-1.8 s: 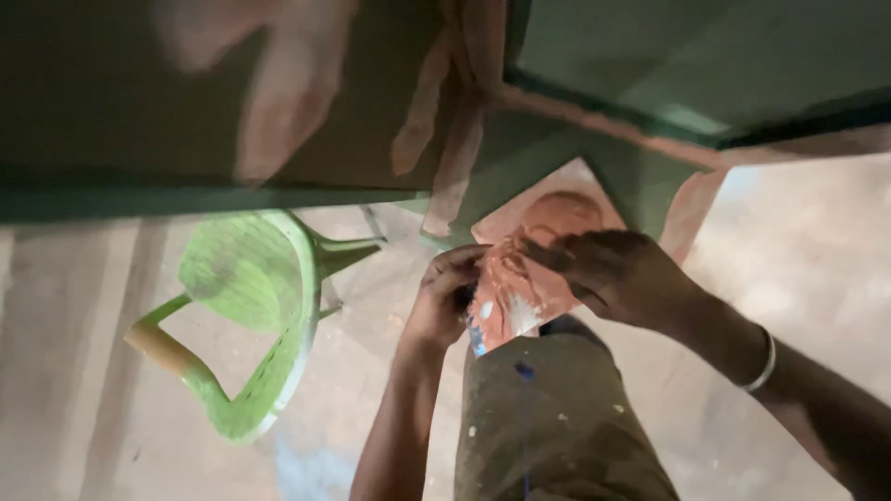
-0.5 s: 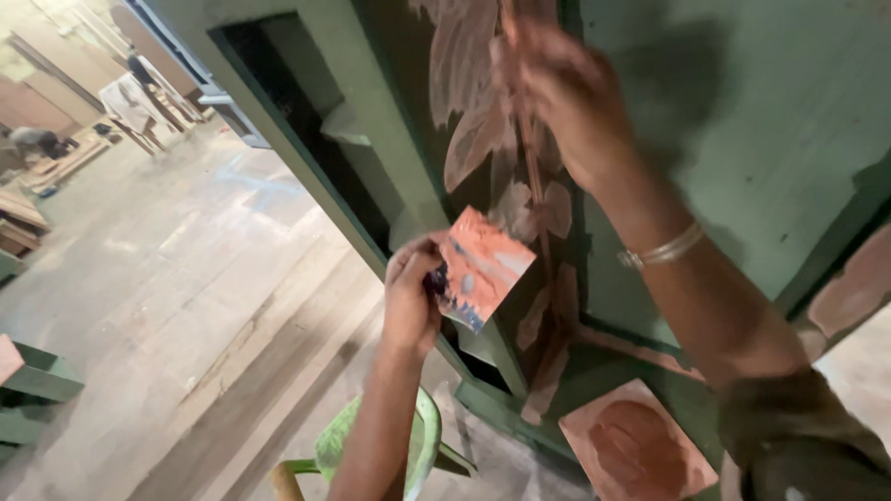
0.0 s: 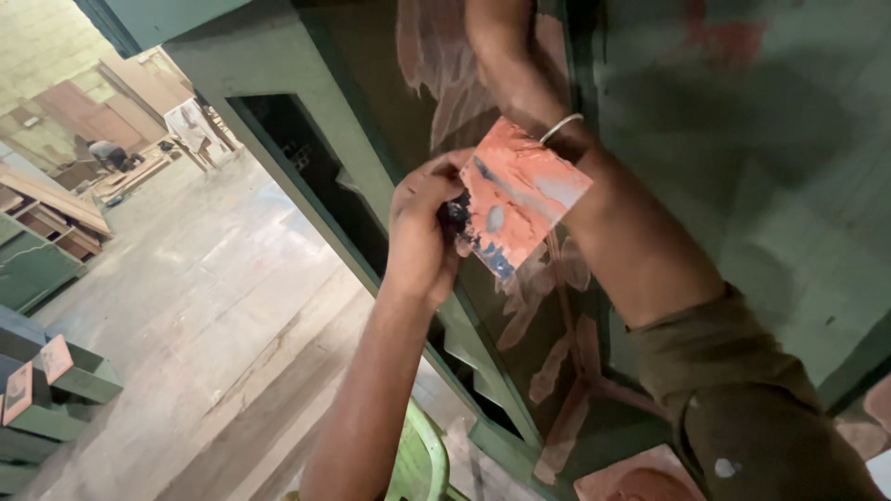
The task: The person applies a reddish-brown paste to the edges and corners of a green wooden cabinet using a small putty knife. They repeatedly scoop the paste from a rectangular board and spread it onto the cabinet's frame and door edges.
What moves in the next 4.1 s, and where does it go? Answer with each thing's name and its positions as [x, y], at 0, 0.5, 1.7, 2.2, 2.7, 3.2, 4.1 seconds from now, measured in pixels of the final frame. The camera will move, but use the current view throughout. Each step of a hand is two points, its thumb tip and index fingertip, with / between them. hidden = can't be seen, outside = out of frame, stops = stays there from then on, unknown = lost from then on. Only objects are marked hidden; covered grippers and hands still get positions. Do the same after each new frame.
paste-covered square putty knife: [519, 195] [439, 250] [414, 312] [462, 328] [518, 416] [535, 429] [512, 253]
green open-frame cabinet door: [365, 174] [365, 174] [365, 174] [365, 174] [365, 174] [365, 174] [414, 246]
left hand: [456, 186]/[494, 165] [390, 234]/[417, 215] [367, 299]/[393, 284] [418, 314]/[445, 291] [491, 390]/[524, 365] [492, 394]/[529, 374] [484, 272]/[483, 237]
right hand: outside outside [346, 45]/[361, 70] [485, 207]/[438, 196] [624, 393]/[538, 400] [620, 417]/[557, 383] [511, 136]/[481, 106]

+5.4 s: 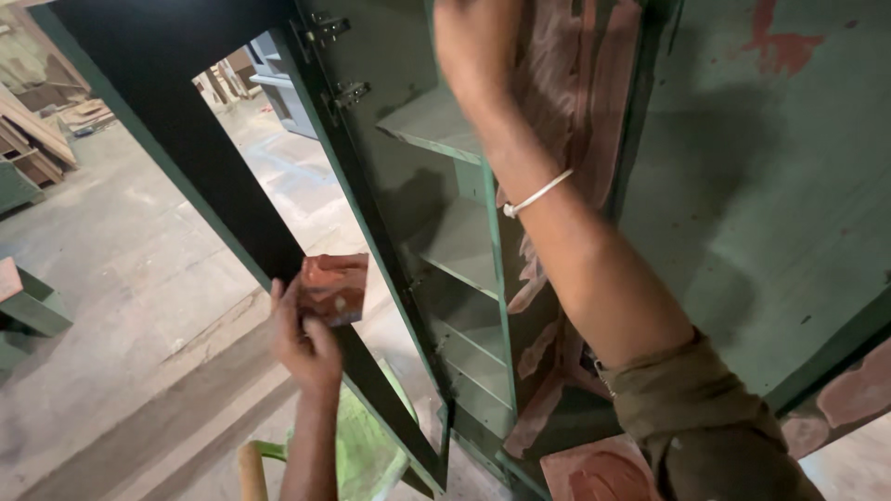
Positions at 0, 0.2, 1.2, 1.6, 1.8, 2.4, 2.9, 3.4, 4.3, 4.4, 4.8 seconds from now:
paste-covered square putty knife: [333, 288] [334, 289] [483, 355] [524, 366] [560, 398] [848, 492] outside outside [746, 212] [740, 173] [728, 96]
green open-frame cabinet door: [258, 250] [251, 253] [266, 338] stops
left hand: [309, 316]/[307, 276] [300, 312]/[301, 275] [438, 325]/[456, 306] [488, 336]/[514, 321] [528, 366]/[558, 351] [782, 451]/[795, 455] outside [844, 494]/[856, 487] [715, 197]/[731, 194] [714, 148]/[726, 151] [713, 44]/[727, 37]
right hand: outside [474, 53]/[449, 11] [530, 314]/[472, 297] [603, 361]/[554, 328] [612, 422]/[579, 348] outside/[889, 420] outside outside [753, 80]/[722, 45] [686, 33]/outside outside

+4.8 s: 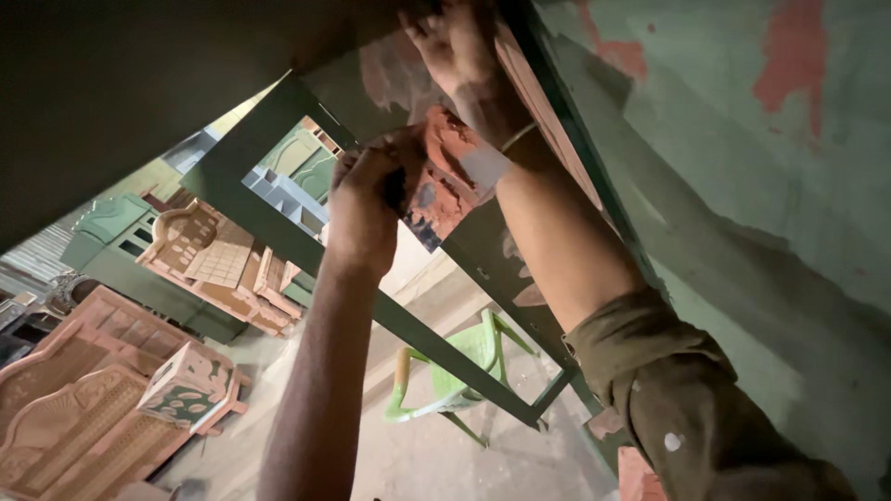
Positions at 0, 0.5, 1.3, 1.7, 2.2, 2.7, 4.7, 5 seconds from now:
paste-covered square putty knife: [448, 177] [422, 167] [406, 194] [517, 326] [577, 421] [598, 425] [453, 337] [572, 451]
left hand: [389, 154]/[421, 135] [371, 148]/[401, 133] [355, 168]/[385, 141] [477, 290]/[506, 270] [542, 386]/[567, 367] [551, 384]/[579, 376] [401, 332]/[421, 328] [514, 421]/[539, 396]

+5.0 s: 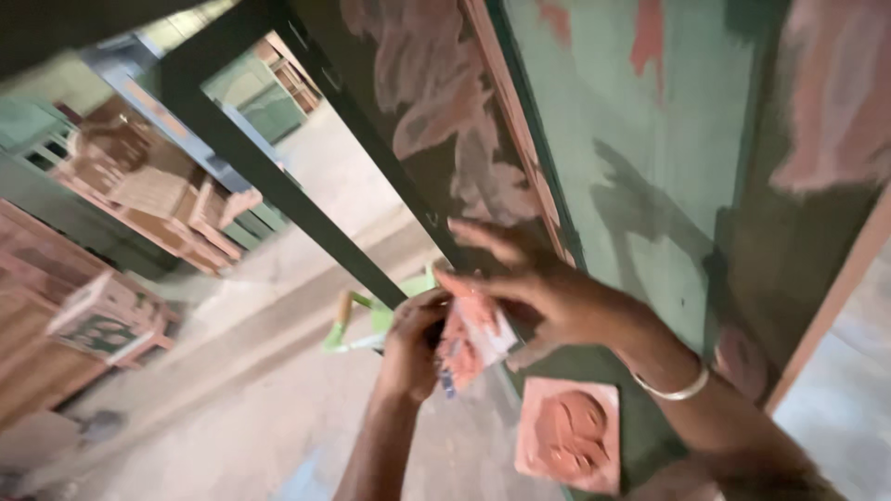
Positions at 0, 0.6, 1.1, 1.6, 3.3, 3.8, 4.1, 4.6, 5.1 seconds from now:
paste-covered square putty knife: [473, 334] [410, 438] [431, 424] [478, 362] [527, 115] [507, 94] [488, 134] [469, 265] [519, 303]
left hand: [432, 311]/[455, 293] [390, 406]/[413, 396] [417, 389]/[441, 382] [470, 323]/[484, 328] [515, 75]/[542, 56] [492, 65]/[517, 53] [484, 109]/[500, 104] [473, 232]/[492, 234] [518, 258]/[532, 265]
right hand: [499, 286]/[439, 258] [419, 460]/[374, 410] [456, 453]/[429, 395] [497, 392]/[467, 346] outside outside [516, 38]/outside [461, 299]/[429, 239] [516, 321]/[511, 275]

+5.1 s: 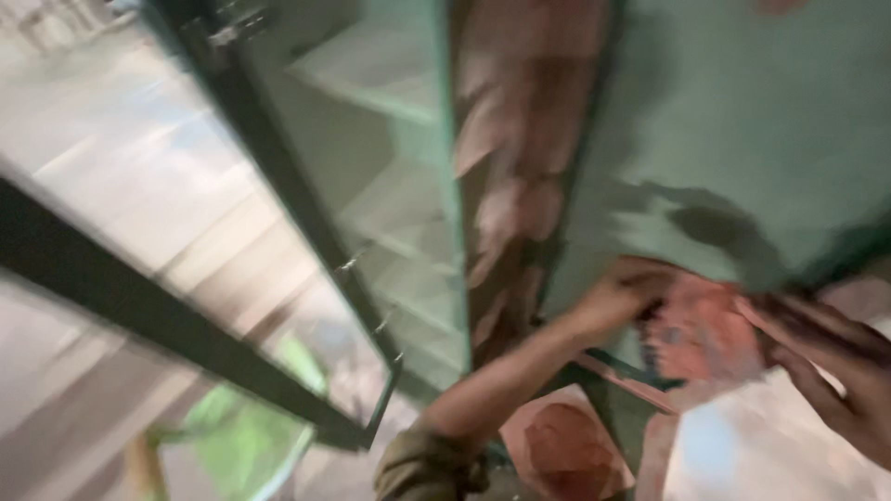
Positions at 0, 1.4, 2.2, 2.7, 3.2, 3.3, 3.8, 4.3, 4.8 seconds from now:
paste-covered square putty knife: [700, 331] [711, 163] [615, 181] [611, 262] [696, 304] [699, 296] [694, 177] [667, 154] [656, 161]
left hand: [669, 279]/[681, 283] [679, 136]/[714, 123] [600, 152]/[616, 145] [596, 218]/[622, 211] [683, 257]/[707, 256] [689, 249]/[716, 251] [666, 149]/[680, 152] [635, 127]/[665, 111] [630, 134]/[653, 123]
right hand: [779, 350]/[745, 297] outside outside [691, 272]/[638, 190] [755, 340]/[749, 269] [800, 328]/[777, 269] [807, 225]/[778, 175] outside outside

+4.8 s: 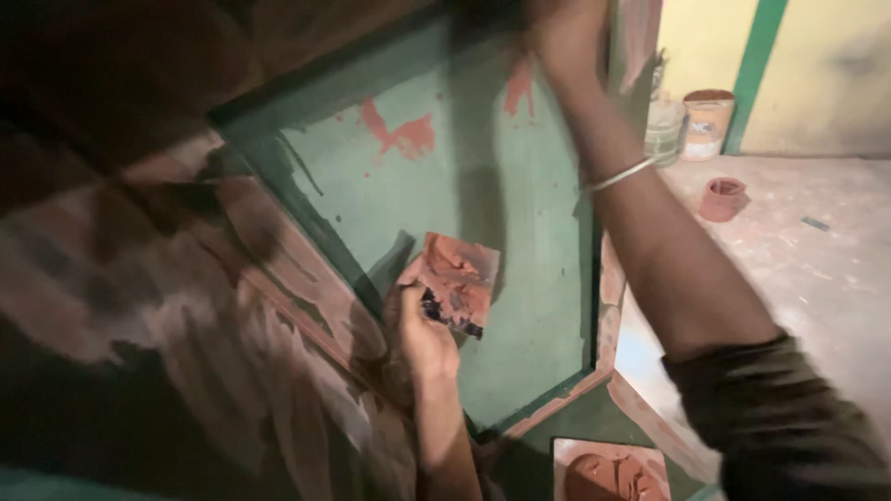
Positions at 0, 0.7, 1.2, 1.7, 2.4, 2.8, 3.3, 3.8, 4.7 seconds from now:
paste-covered square putty knife: [457, 283] [440, 361] [608, 357] [656, 378] [709, 374] [721, 328] [708, 362] [672, 392] [677, 342]
left hand: [419, 283]/[424, 261] [400, 369]/[405, 346] [566, 359]/[572, 346] [620, 381]/[626, 379] [661, 372]/[662, 361] [683, 326]/[675, 320] [687, 376]/[664, 354] [667, 411]/[631, 380] [675, 372]/[629, 347]
right hand: [449, 19]/[466, 14] [348, 177]/[295, 148] [664, 293]/[612, 313] [711, 337]/[660, 339] [738, 331]/[698, 317] [779, 276]/[730, 259] [748, 305]/[721, 303] [674, 312]/[660, 312] outside

